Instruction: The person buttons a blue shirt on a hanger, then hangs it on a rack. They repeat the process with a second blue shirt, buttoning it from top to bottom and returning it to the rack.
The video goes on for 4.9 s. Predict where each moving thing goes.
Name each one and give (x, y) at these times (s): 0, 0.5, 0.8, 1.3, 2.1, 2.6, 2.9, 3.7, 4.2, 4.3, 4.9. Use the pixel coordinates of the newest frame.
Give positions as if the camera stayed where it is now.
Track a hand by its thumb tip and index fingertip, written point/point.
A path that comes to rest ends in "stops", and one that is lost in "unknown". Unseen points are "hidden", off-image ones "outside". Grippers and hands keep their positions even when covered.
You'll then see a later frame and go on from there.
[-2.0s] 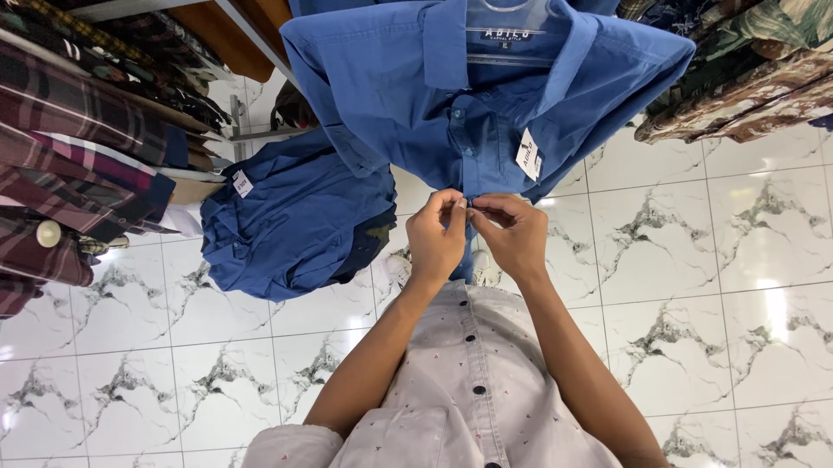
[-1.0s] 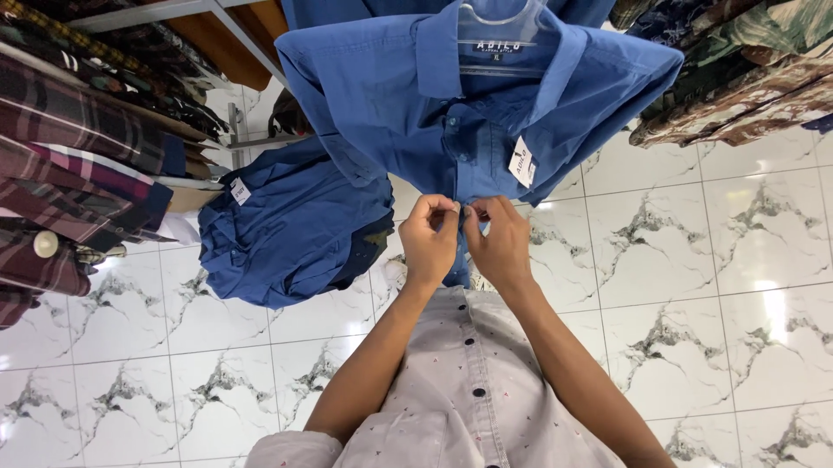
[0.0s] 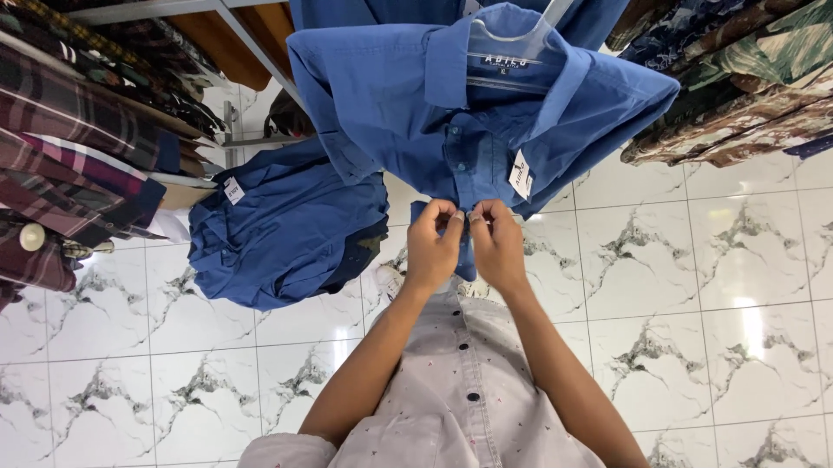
blue shirt on a clear hanger: (474, 117) (475, 121) (473, 130) (480, 135) (477, 127) (488, 127) stops
left hand: (459, 213)/(459, 218) (460, 247)/(463, 238) (440, 228)/(434, 224) (461, 226)/(448, 242) (445, 180)/(464, 163) (472, 200)/(482, 179) (464, 192)/(472, 185) stops
right hand: (478, 216)/(474, 219) (455, 225)/(476, 202) (457, 242)/(462, 227) (466, 243)/(466, 234) (494, 211)/(502, 213) (486, 203)/(493, 202) (480, 206)/(487, 195) (477, 205)/(485, 197) (482, 206)/(484, 197) (478, 203)/(485, 195) (477, 196)/(487, 189)

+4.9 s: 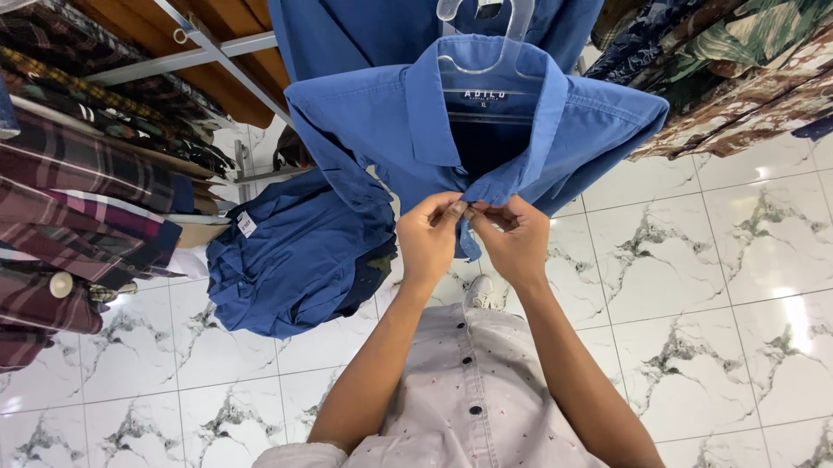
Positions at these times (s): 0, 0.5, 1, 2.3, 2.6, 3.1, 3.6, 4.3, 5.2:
left hand: (457, 204)/(462, 196) (463, 202)/(465, 199) (453, 201)/(458, 199) (457, 158)/(455, 172) (445, 164)/(462, 157) (459, 167)/(467, 162) (394, 85)/(379, 32) (344, 100)/(332, 95) (309, 187)/(306, 179)
right hand: (468, 209)/(478, 202) (473, 209)/(479, 201) (471, 207)/(477, 209) (501, 194)/(505, 202) (497, 193)/(503, 187) (472, 178)/(475, 171) (576, 80)/(585, 38) (593, 94)/(617, 58) (611, 146)/(620, 149)

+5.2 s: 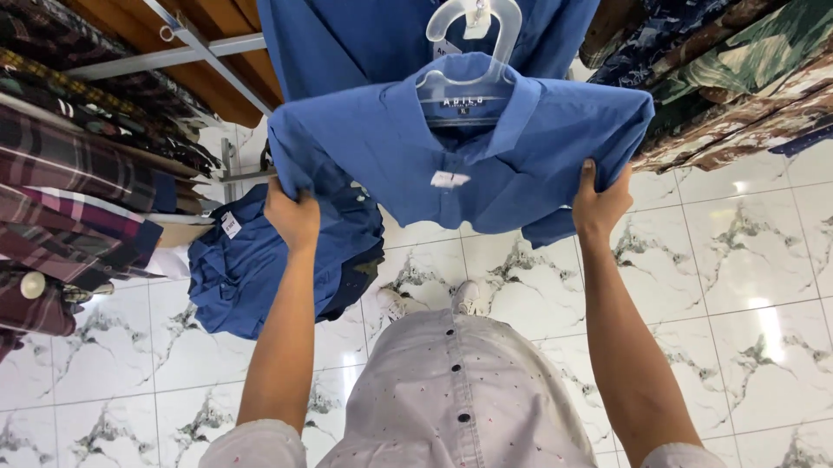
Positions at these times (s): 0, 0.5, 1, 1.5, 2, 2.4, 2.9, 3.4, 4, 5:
blue shirt on a clear hanger: (458, 156) (447, 162) (451, 151) (454, 145) (448, 158) (450, 167) (451, 173) (457, 156) (453, 162) (437, 172)
left hand: (297, 192)/(295, 184) (326, 248)/(317, 237) (340, 242)/(323, 235) (358, 113)/(354, 97) (415, 93)/(424, 72) (447, 90)/(454, 81) (452, 95)/(458, 90) (360, 134)/(348, 115) (303, 175)/(290, 157) (248, 209)/(246, 195)
right hand: (597, 162)/(606, 165) (584, 227)/(604, 214) (550, 215)/(557, 212) (518, 94)/(515, 65) (499, 83)/(501, 55) (484, 82)/(488, 65) (481, 108)/(498, 81) (585, 110)/(599, 106) (566, 169)/(593, 133) (505, 106)/(536, 123)

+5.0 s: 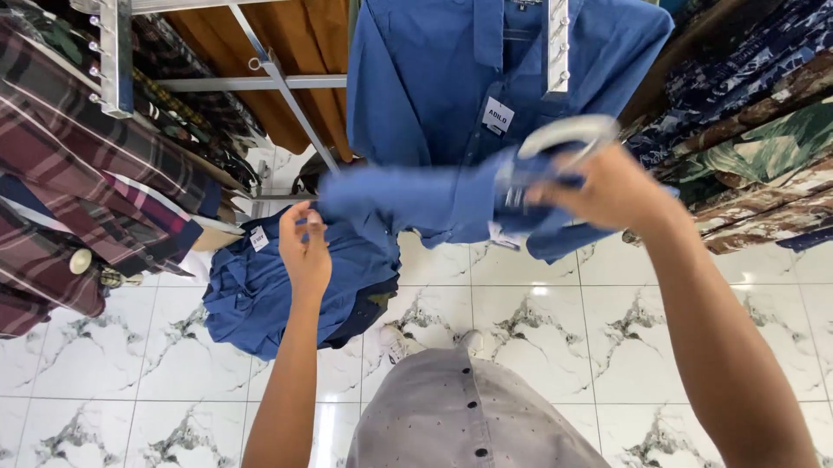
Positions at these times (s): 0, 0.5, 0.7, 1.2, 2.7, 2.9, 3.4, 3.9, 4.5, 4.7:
blue shirt on a clear hanger: (488, 205) (502, 225) (493, 258) (510, 225) (510, 75) (503, 50) (508, 60) (505, 94) (490, 122) (488, 122)
white clothing tag in clear plastic: hidden (520, 292) (527, 295) (542, 303) hidden hidden hidden (429, 265) stops
left hand: (311, 214)/(309, 204) (344, 243)/(343, 234) (352, 240)/(351, 232) (367, 232)/(364, 220) (457, 16)/outside outside (455, 41)/(448, 30) (390, 65)/(376, 56) (383, 167)/(373, 168) (391, 162)/(369, 160)
right hand: (559, 156)/(583, 175) (565, 204)/(584, 210) (536, 255)/(560, 263) (563, 210)/(585, 223) outside outside (553, 13)/outside (613, 55)/(628, 52) (589, 150)/(596, 154) (586, 164)/(586, 169)

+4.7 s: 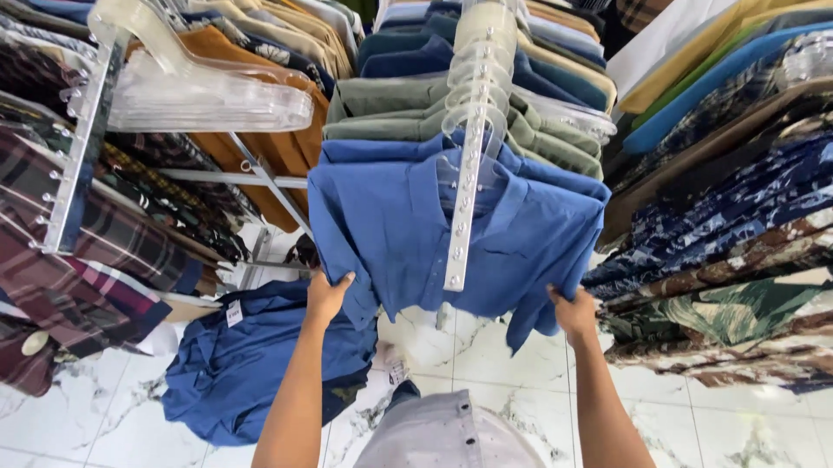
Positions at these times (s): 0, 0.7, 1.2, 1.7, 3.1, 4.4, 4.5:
blue shirt on a clear hanger: (453, 237) (450, 225) (459, 225) (457, 225) (456, 212) stops
left hand: (350, 270)/(333, 262) (348, 236)/(316, 228) (350, 189)/(341, 173) (347, 207)/(311, 200) (452, 229)/(453, 228) (454, 219)/(461, 219) (452, 218)/(461, 218)
right hand: (551, 286)/(552, 289) (552, 265)/(578, 246) (587, 212)/(606, 239) (574, 218)/(606, 223) (458, 239)/(468, 246) (465, 234)/(462, 218) (463, 233)/(461, 217)

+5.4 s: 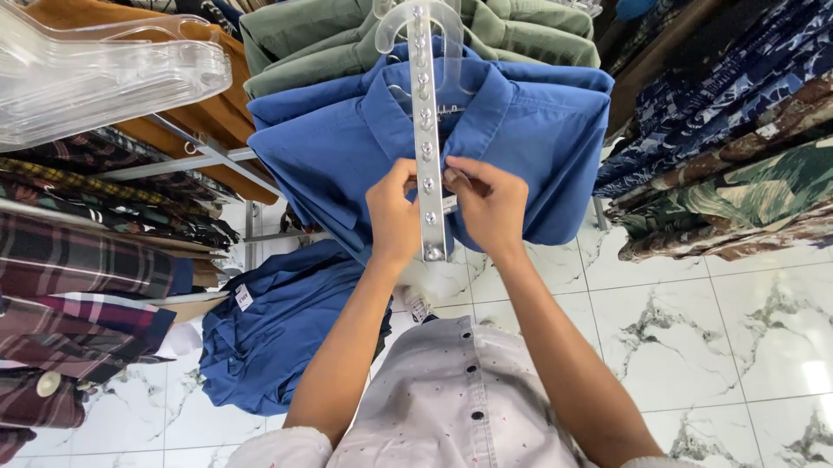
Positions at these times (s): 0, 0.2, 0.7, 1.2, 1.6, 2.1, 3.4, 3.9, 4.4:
blue shirt on a clear hanger: (432, 156) (433, 155) (437, 156) (436, 181) (436, 171) (460, 166) (523, 161) stops
white clothing tag in clear plastic: (416, 307) (416, 307) (416, 307) (416, 307) (416, 307) (416, 307) (339, 407) (338, 397) hidden
left hand: (434, 176)/(434, 180) (440, 171)/(431, 179) (441, 168)/(444, 144) (354, 139)/(333, 100) (292, 160)/(276, 159) (337, 284)/(314, 287) (276, 434)/(271, 419) (264, 415)/(262, 411) (224, 387)/(220, 371)
right hand: (452, 172)/(449, 159) (448, 180)/(453, 157) (452, 172)/(455, 150) (517, 111)/(535, 83) (565, 118)/(587, 106) (564, 232)/(577, 228) (264, 384)/(269, 373) (232, 373)/(238, 364) (235, 395)/(233, 399)

